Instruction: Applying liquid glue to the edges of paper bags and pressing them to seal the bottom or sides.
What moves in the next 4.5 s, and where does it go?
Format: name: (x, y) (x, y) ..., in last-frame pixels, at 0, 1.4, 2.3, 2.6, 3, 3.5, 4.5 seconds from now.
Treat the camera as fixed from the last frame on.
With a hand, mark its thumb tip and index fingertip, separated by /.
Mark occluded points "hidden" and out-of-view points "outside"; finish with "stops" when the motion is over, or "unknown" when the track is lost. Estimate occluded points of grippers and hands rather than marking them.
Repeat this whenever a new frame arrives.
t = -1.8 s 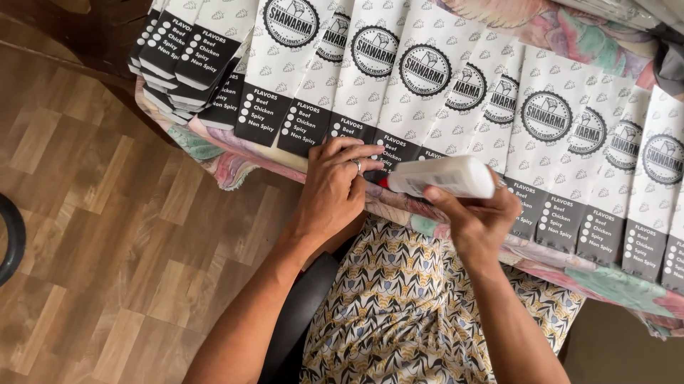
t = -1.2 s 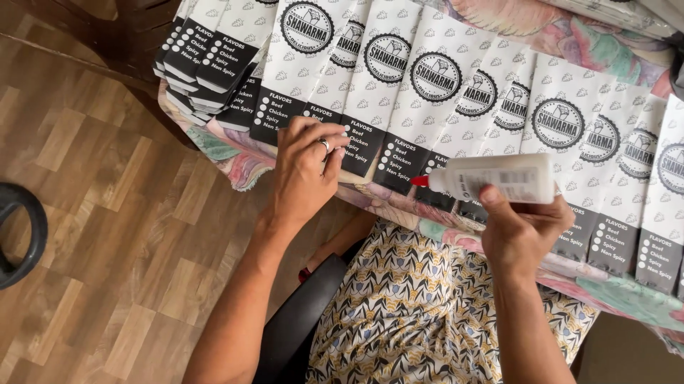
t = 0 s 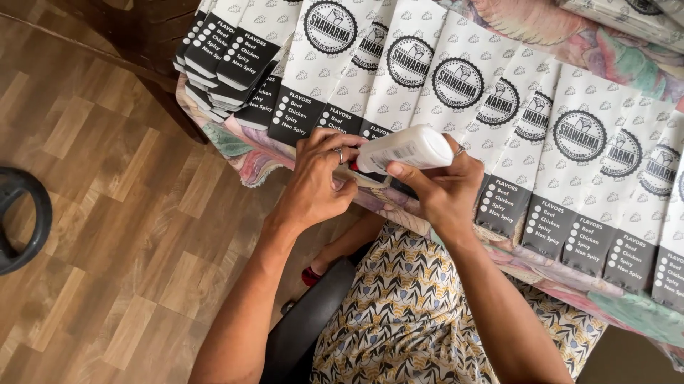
white glue bottle with red nozzle: (404, 151) (438, 175) (442, 155) (388, 137) (358, 129) (358, 126) (373, 136)
left hand: (351, 186)/(361, 167) (343, 164)/(365, 164) (324, 140)/(327, 137) (322, 158)/(329, 143) (317, 168)/(324, 138) (319, 165)/(323, 140) (306, 145)/(325, 138)
right hand: (392, 171)/(411, 141) (425, 189)/(446, 167) (432, 169)/(455, 143) (375, 157)/(395, 129) (345, 150)/(365, 122) (347, 149)/(365, 117) (361, 149)/(377, 123)

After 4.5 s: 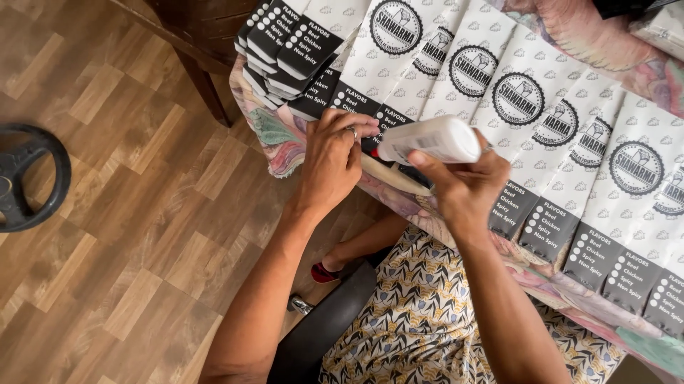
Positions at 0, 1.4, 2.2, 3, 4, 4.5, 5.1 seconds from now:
white glue bottle with red nozzle: (429, 143) (381, 108) (417, 119) (378, 106) outside outside outside
left hand: (353, 143)/(374, 138) (328, 149)/(339, 123) (334, 138)/(341, 121) (315, 125)/(339, 121) (323, 120)/(333, 93) (414, 160)/(422, 137) (594, 186)/(606, 181)
right hand: (414, 155)/(434, 131) (365, 128)/(388, 104) (397, 137)/(420, 110) (360, 125)/(381, 100) outside outside outside

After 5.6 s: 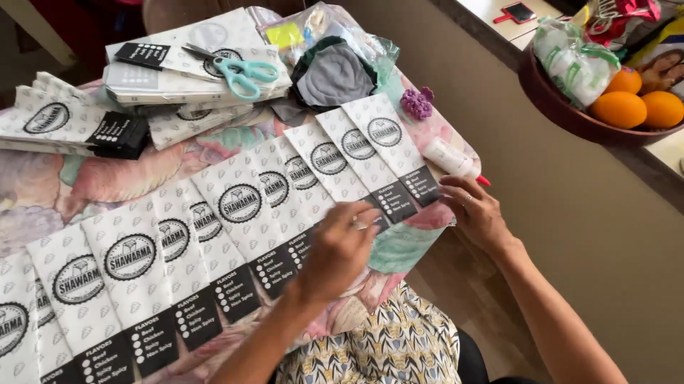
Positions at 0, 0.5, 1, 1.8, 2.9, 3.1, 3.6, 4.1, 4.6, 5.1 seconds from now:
left hand: (372, 223)/(377, 216) (432, 212)/(430, 200) (431, 217)/(428, 213) (426, 207)/(421, 214) (423, 211)/(422, 202) (424, 214)/(425, 207) (405, 231)/(401, 226) (405, 231)/(402, 230) (401, 229)/(397, 232) (406, 227)/(400, 225)
right hand: (446, 192)/(439, 188) (448, 197)/(439, 192) (451, 199)/(444, 200) (436, 195)/(445, 194) (440, 190)/(439, 187) (451, 185)/(439, 183) (416, 214)/(412, 210) (421, 214)/(417, 216) (416, 216)/(421, 215) (415, 208)/(414, 205)

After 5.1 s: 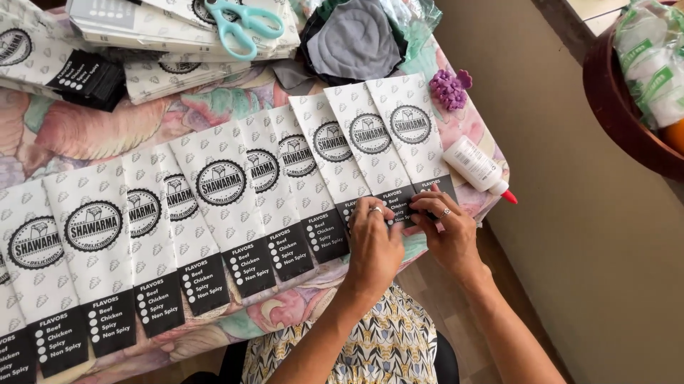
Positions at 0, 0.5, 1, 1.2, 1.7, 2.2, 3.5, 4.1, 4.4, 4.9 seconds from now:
left hand: (399, 229)/(393, 226) (389, 250)/(388, 243) (366, 255)/(363, 247) (365, 256)/(361, 253) (365, 252)/(358, 254) (363, 245)/(360, 251) (327, 272)/(322, 260) (329, 268)/(323, 272) (327, 261)/(323, 265) (336, 258)/(323, 256)
right hand: (412, 212)/(411, 210) (419, 218)/(411, 211) (378, 243)/(375, 241) (382, 242)/(378, 242) (379, 236)/(380, 239) (380, 235)/(387, 238) (339, 265)/(331, 257) (338, 254)/(339, 256) (333, 252)/(339, 249) (339, 251)/(336, 246)

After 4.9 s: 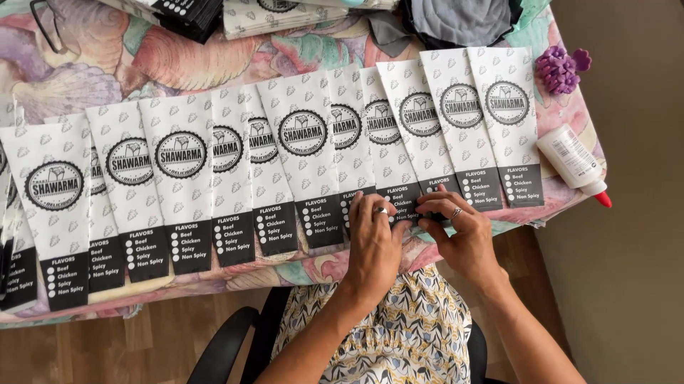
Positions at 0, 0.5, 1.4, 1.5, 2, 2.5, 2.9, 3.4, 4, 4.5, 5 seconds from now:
left hand: (407, 225)/(395, 221) (368, 243)/(361, 230) (360, 247)/(357, 239) (359, 246)/(357, 240) (359, 242)/(359, 238) (356, 234)/(349, 230) (370, 232)/(354, 221) (357, 235)/(357, 226) (329, 253)/(324, 230) (321, 253)/(325, 249) (329, 244)/(326, 247)
right hand: (417, 218)/(417, 213) (409, 229)/(397, 221) (381, 239)/(374, 236) (381, 238)/(374, 236) (383, 231)/(379, 230) (366, 232)/(372, 215) (379, 225)/(377, 213) (383, 226)/(376, 213) (346, 252)/(339, 235) (354, 250)/(345, 246) (341, 235)/(347, 239)

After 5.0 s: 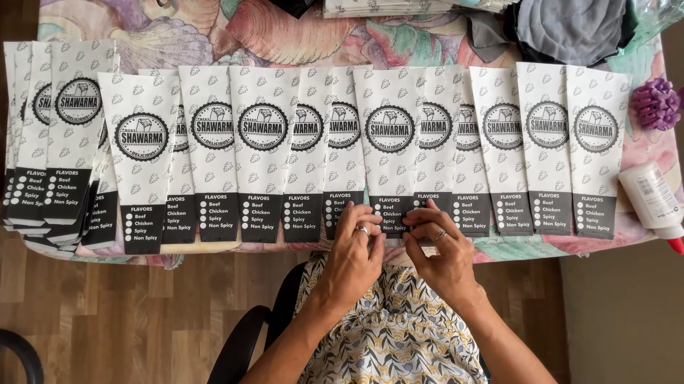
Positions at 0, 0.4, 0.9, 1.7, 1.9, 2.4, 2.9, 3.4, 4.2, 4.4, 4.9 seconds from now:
left hand: (384, 236)/(380, 238) (376, 232)/(377, 222) (377, 239)/(384, 232) (342, 247)/(341, 242) (339, 244)/(336, 243) (338, 233)/(330, 235) (345, 231)/(336, 227) (295, 246)/(295, 239) (301, 241)/(298, 243) (301, 236)/(293, 242) (292, 231)/(291, 230)
right hand: (404, 231)/(410, 236) (402, 231)/(404, 227) (405, 232)/(403, 226) (365, 244)/(360, 245) (361, 239)/(361, 242) (350, 235)/(359, 229) (358, 235)/(359, 228) (343, 236)/(326, 232) (319, 242)/(320, 244) (317, 238)/(322, 243) (319, 235)/(312, 229)

